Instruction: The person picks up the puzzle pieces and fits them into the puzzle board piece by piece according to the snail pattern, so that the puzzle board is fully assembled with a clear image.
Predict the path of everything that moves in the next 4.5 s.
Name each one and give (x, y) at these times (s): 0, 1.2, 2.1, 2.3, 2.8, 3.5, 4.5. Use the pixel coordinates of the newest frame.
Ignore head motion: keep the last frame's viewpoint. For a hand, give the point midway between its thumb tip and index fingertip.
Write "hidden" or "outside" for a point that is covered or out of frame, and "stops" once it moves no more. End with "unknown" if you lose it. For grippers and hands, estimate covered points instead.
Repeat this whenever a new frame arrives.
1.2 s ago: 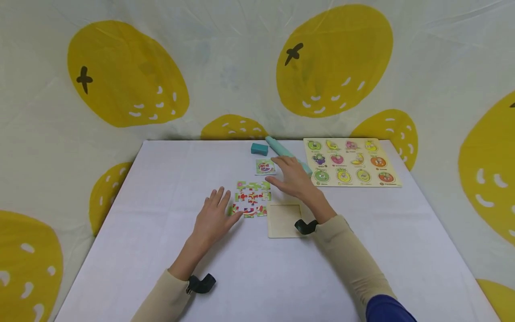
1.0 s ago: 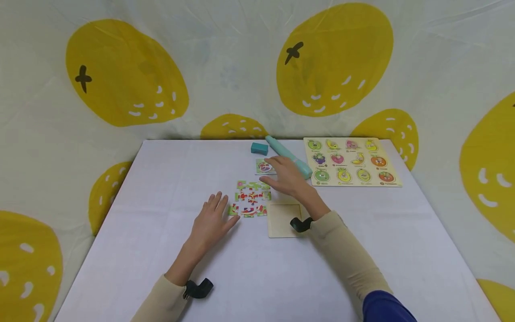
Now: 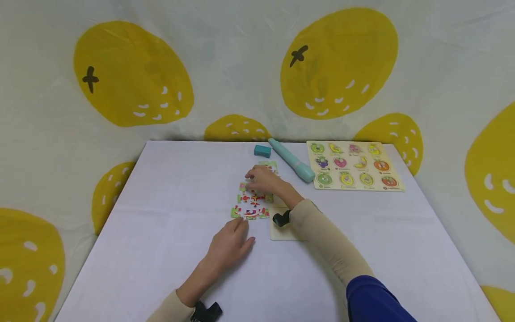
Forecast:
green corner puzzle piece with pink patch: (244, 187) (244, 186) (251, 182) (254, 182) (266, 191) (276, 205) (277, 211)
left hand: (255, 232) (278, 240) stops
right hand: (250, 183) (251, 185) (256, 178) (261, 179) (271, 186) (282, 201) (284, 210)

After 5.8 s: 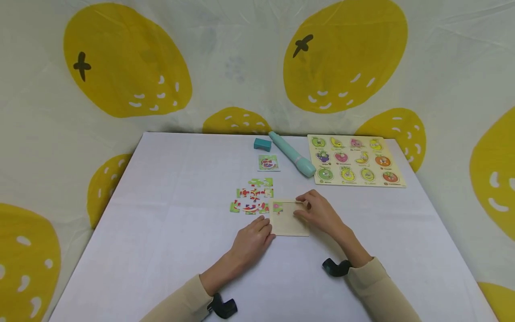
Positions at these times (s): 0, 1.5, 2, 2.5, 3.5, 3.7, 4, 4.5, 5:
green edge puzzle piece: (256, 182) (256, 182) (256, 182) (256, 182) (256, 181) (256, 182) (256, 182) (264, 182) (279, 196)
left hand: (279, 234) (251, 185) (259, 180) (260, 183) (257, 181) (257, 179) (257, 179) (264, 181) (281, 194)
right hand: (301, 208) (305, 215) (305, 215) (305, 215) (311, 223) stops

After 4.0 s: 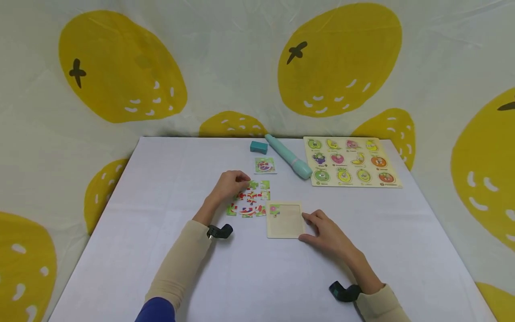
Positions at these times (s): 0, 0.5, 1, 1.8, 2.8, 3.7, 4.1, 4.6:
green edge puzzle piece: (253, 184) (260, 185) (275, 198) (287, 208) stops
left hand: (254, 182) (260, 183) (277, 196) (289, 206) (289, 209) (286, 204) (278, 195) (268, 186)

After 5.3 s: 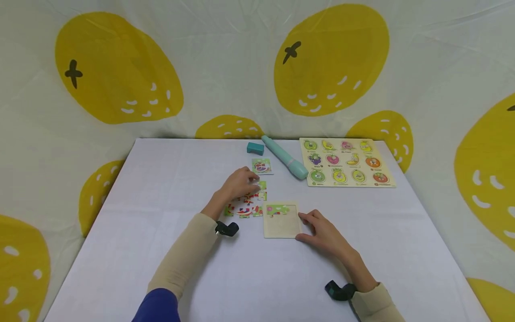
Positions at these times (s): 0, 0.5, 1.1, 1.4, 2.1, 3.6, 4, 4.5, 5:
green corner puzzle piece: (262, 184) (263, 185) (263, 184) (264, 181) (276, 190) (292, 209) stops
left hand: (264, 184) (266, 186) (264, 182) (264, 180) (277, 187) (294, 205) (295, 210) stops

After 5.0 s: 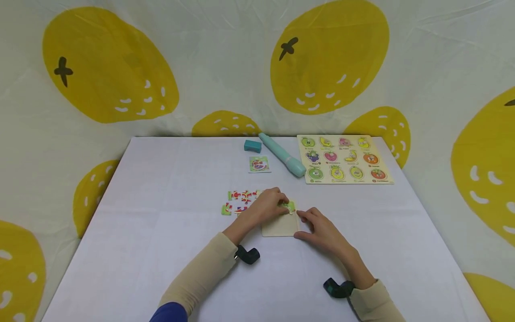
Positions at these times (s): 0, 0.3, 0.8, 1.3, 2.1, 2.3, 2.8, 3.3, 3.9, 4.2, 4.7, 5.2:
green and white edge puzzle piece: (260, 195) (260, 195) (260, 195) (260, 195) (260, 195) (260, 195) (261, 194) (262, 194) (267, 191) (277, 198) (288, 215) (290, 218)
left hand: (295, 208) (294, 208) (290, 199) (271, 187) (260, 192) (261, 194) (262, 194) (264, 192) (269, 188) (279, 196) (291, 212) (292, 217)

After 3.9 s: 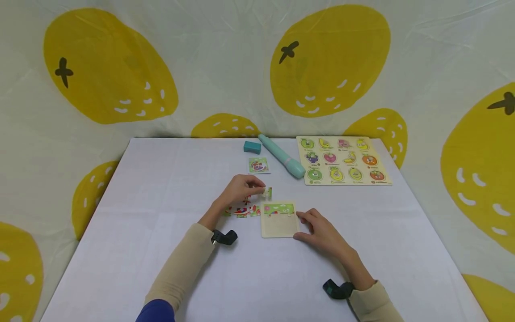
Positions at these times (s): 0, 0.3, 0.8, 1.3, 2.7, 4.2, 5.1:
green and white edge puzzle piece: (267, 192) (277, 199) (288, 216) stops
left hand: (269, 189) (279, 197) (291, 213) (292, 217) (293, 221) (252, 196) (248, 199)

